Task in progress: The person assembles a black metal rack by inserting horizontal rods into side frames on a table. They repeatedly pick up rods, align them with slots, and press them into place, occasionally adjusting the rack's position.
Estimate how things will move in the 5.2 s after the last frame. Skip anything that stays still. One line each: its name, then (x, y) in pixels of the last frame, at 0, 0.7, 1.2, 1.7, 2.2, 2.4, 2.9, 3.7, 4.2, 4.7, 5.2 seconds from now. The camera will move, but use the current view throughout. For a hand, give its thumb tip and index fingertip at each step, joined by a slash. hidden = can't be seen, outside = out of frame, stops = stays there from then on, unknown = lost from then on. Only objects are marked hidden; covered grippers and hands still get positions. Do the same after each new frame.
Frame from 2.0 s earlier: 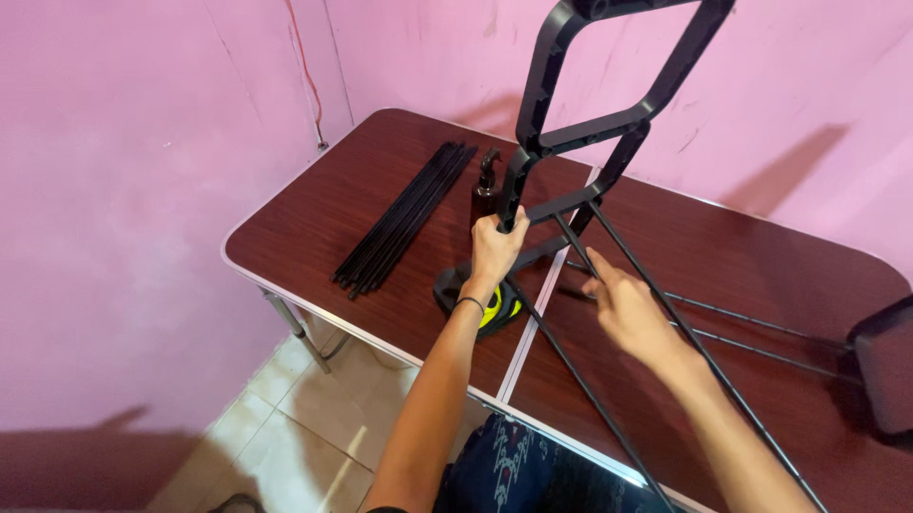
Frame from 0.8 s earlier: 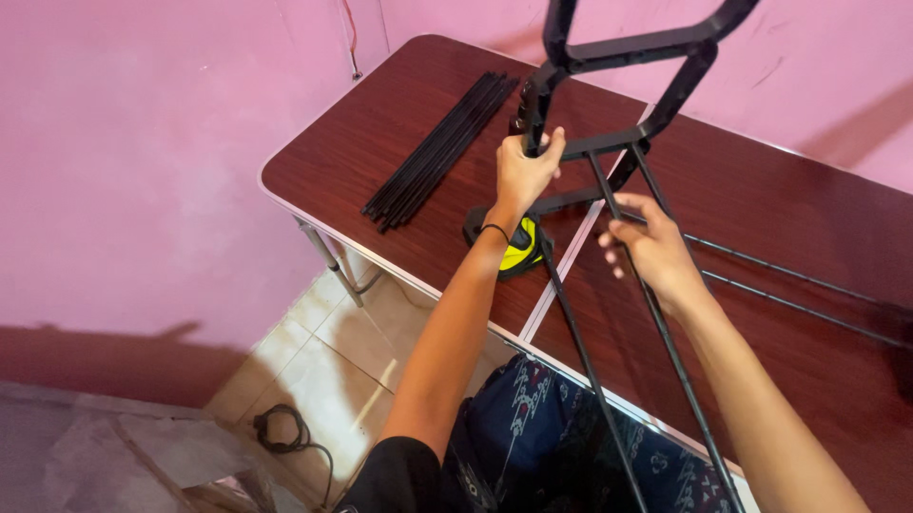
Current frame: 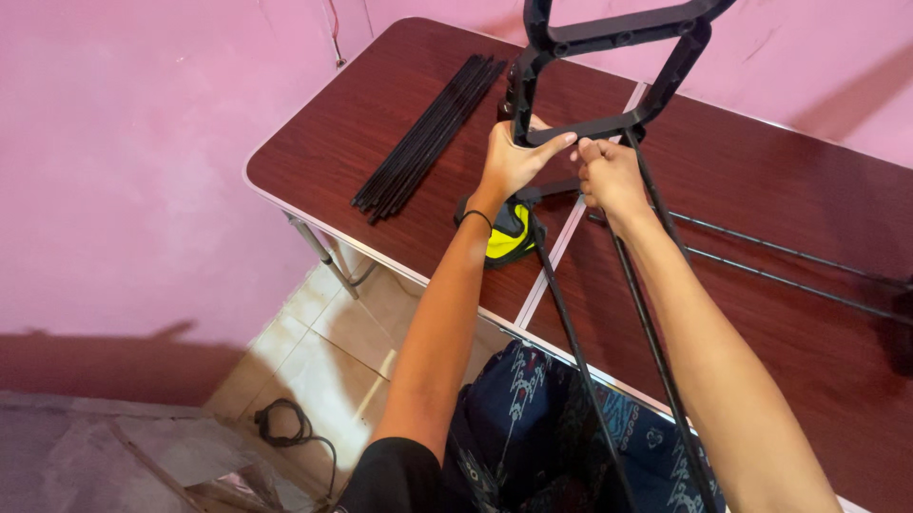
black plastic ladder-shaped side frame: (616, 31) (622, 40) (616, 34) (618, 35) (619, 40) (600, 24) (612, 32) (614, 17) (602, 30) (601, 49) (612, 29)
black metal rod: (638, 299) (637, 304) (678, 334) (659, 316) (644, 302) (668, 333) (663, 355) (447, 263) (344, 220) (417, 184) (439, 157)
black metal rod: (676, 242) (683, 260) (642, 178) (684, 265) (677, 296) (679, 304) (689, 359) (451, 263) (338, 218) (413, 180) (431, 157)
black metal rod: (578, 356) (580, 351) (584, 351) (578, 355) (568, 363) (595, 347) (596, 353) (583, 296) (568, 264) (565, 265) (576, 270)
right hand: (584, 141)/(576, 162) (583, 146)/(579, 165) (623, 174)/(636, 179) (630, 137)/(629, 164) (631, 139)/(622, 159) (628, 158)/(630, 184) (553, 212)/(577, 238) (198, 469)/(216, 446) (299, 347)/(308, 332) (374, 272)/(374, 255) (387, 225)/(384, 227)

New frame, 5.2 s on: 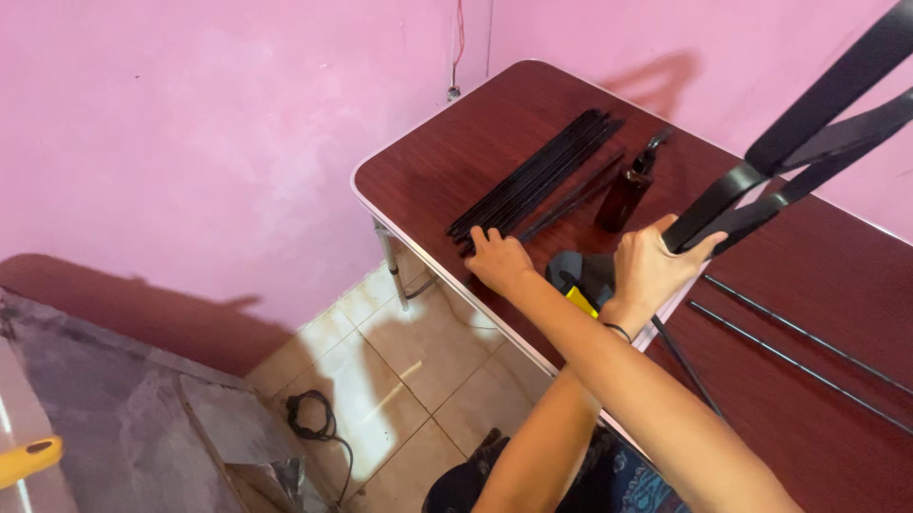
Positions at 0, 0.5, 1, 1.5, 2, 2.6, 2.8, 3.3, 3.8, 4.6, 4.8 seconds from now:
black plastic ladder-shaped side frame: (806, 148) (811, 146) (840, 150) (846, 142) (851, 142) (788, 149) (834, 144) (816, 141) (828, 153) (835, 168) (831, 160)
black metal rod: (553, 215) (549, 250) stops
black metal rod: (695, 379) (703, 450) (690, 404) (692, 407) (692, 412) (683, 414) (684, 411) (688, 409) (686, 417) (701, 507) (635, 449)
left hand: (721, 239)/(685, 247) (717, 240)/(690, 239) (743, 244)/(708, 249) (750, 246)/(721, 246) (741, 247)/(717, 242) (665, 250)/(661, 256) (680, 249)/(675, 250) (669, 256)/(665, 253) (673, 259)/(663, 255) (667, 262)/(652, 247) (668, 261)/(650, 246)
right hand: (483, 268)/(478, 267) (582, 311)/(593, 286) (686, 386)/(691, 383) (689, 387)/(685, 397) (691, 391)/(677, 399) (682, 397)/(668, 406) (684, 396)/(669, 404) (687, 397)/(676, 402) (686, 399)/(673, 406) outside/(683, 492) (644, 478)/(630, 430)

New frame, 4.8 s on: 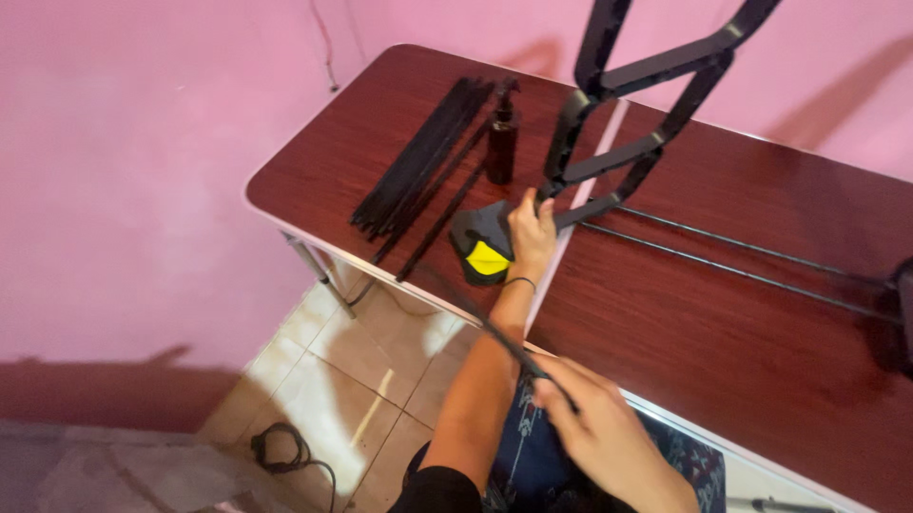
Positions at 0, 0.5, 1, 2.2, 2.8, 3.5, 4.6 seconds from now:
black plastic ladder-shaped side frame: (656, 70) (635, 51) (595, 146) (598, 75) (636, 38) (708, 64) (854, 44)
black metal rod: (442, 218) (442, 218) (442, 218) (422, 168) stops
black metal rod: (535, 370) (271, 358) (368, 235) (407, 196) stops
left hand: (551, 197)/(536, 188) (550, 193)/(535, 190) (537, 197)/(526, 204) (530, 200)/(521, 199) (538, 187)/(527, 185) (551, 184)/(533, 187) (661, 169)/(643, 163)
right hand: (544, 393)/(528, 356) (285, 403)/(229, 420) (378, 242)/(349, 243) (393, 225)/(398, 192) (563, 237)/(558, 225) (660, 289)/(667, 269) (656, 289)/(661, 270)

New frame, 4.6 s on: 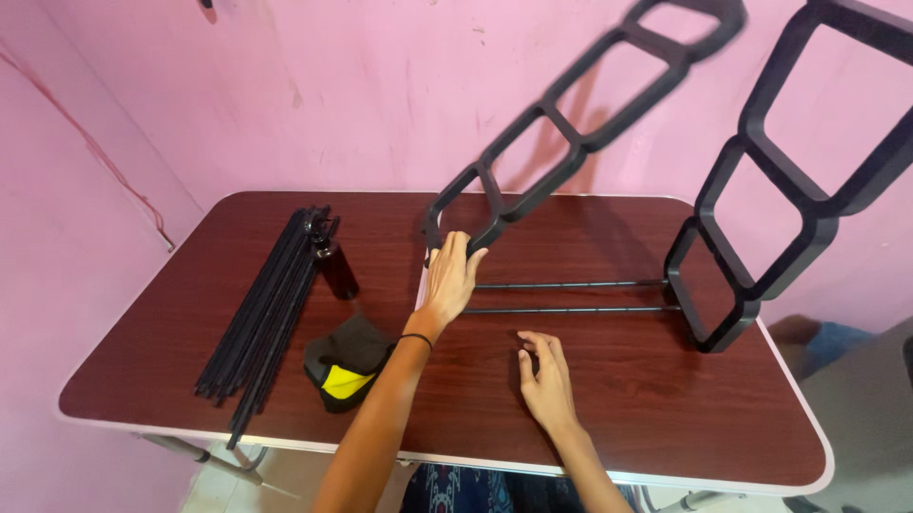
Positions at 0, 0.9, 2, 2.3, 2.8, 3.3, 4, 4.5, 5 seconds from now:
black plastic ladder-shaped side frame: (565, 128) (568, 209) (567, 234) stops
left hand: (482, 251)/(468, 249) (491, 255)/(483, 248) (486, 269)/(485, 258) (478, 270)/(486, 246) (645, 355)/(652, 324) (649, 353)/(652, 318) (645, 360)/(642, 326) (657, 352)/(655, 312) (665, 332)/(671, 309)
right hand: (523, 352)/(521, 333) (518, 358)/(517, 339) (711, 322)/(730, 315) (710, 321)/(711, 331) (718, 317)/(713, 333) (725, 314)/(716, 335) (723, 316)/(715, 330) (718, 318)/(710, 332) (717, 326)/(710, 346)

